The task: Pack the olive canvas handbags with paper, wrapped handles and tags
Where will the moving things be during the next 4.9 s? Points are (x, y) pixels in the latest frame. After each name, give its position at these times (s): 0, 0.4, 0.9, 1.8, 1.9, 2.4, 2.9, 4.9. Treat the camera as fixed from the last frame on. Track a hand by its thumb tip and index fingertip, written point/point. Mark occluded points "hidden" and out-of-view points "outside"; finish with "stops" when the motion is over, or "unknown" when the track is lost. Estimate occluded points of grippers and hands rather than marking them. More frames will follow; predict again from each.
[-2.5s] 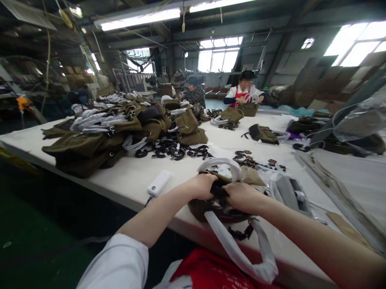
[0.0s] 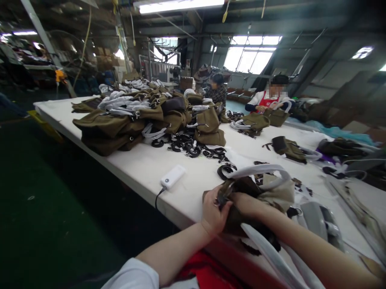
olive canvas handbag with white-wrapped handles: (246, 214) (233, 208) (230, 212) (220, 209) (220, 207) (219, 205) (223, 207) (226, 215)
crumpled beige stuffing paper: (277, 195) (278, 192) (274, 197) (266, 207) (258, 199) (247, 204) (262, 205) hidden
left hand: (229, 202)/(224, 188) (218, 187)/(219, 186) (261, 188)/(255, 197) unknown
right hand: (226, 206)/(225, 203) (227, 197)/(222, 192) unknown

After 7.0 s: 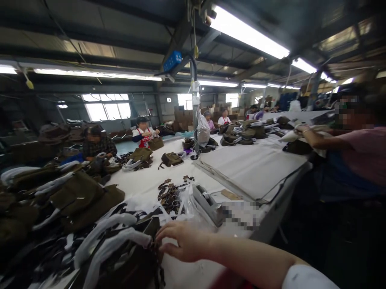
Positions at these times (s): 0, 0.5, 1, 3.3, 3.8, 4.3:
olive canvas handbag with white-wrapped handles: (124, 261) (139, 249) stops
large beige paper sheet: (253, 166) (253, 166) (254, 166) (305, 200) (316, 247) outside
right hand: (162, 252)/(156, 245) (230, 197)/(227, 195) (252, 189)/(253, 188) unknown

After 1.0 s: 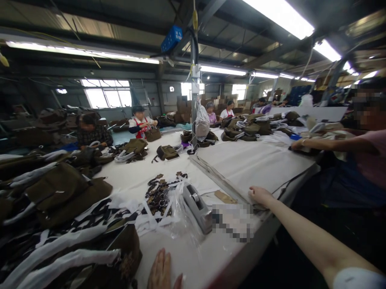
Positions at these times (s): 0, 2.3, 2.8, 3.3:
large beige paper sheet: (253, 167) (323, 235) outside outside

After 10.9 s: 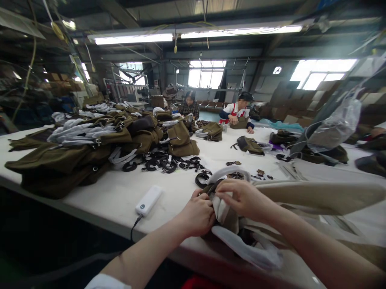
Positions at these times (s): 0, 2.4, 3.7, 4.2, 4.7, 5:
olive canvas handbag with white-wrapped handles: (232, 223) (228, 221) (240, 233) (238, 224) (240, 227) (237, 222)
large beige paper sheet: (283, 209) (297, 214) (283, 220) (258, 203) (255, 207) (247, 213)
left hand: (214, 214)/(211, 219) (206, 196)/(203, 186) (249, 183)/(251, 181) (243, 187)/(247, 183) (242, 189)/(253, 195) (229, 199)/(236, 202)
right hand: (221, 192)/(220, 196) (226, 219)/(216, 213) unknown

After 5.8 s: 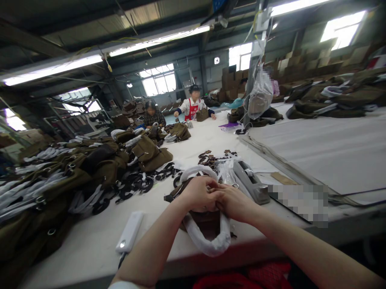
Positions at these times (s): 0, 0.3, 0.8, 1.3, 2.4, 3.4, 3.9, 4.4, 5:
olive canvas handbag with white-wrapped handles: (202, 215) (204, 210) (203, 207) (204, 207) (204, 212) (200, 207) (204, 184) (200, 209) (199, 213)
large beige paper sheet: (210, 201) (218, 197) (213, 196) (215, 190) (207, 195) (201, 198) stops
left hand: (221, 193)/(220, 191) (215, 204)/(219, 191) (219, 210)/(222, 191) (214, 196)/(215, 184) (208, 204)/(205, 182) (196, 206)/(193, 216) unknown
right hand: (216, 201)/(209, 203) (223, 181)/(220, 169) (215, 159)/(214, 168) (225, 184)/(226, 182) (218, 193)/(217, 196) (206, 199)/(207, 202) (217, 195)/(219, 196) (221, 210)/(224, 200) (219, 208)/(219, 199)

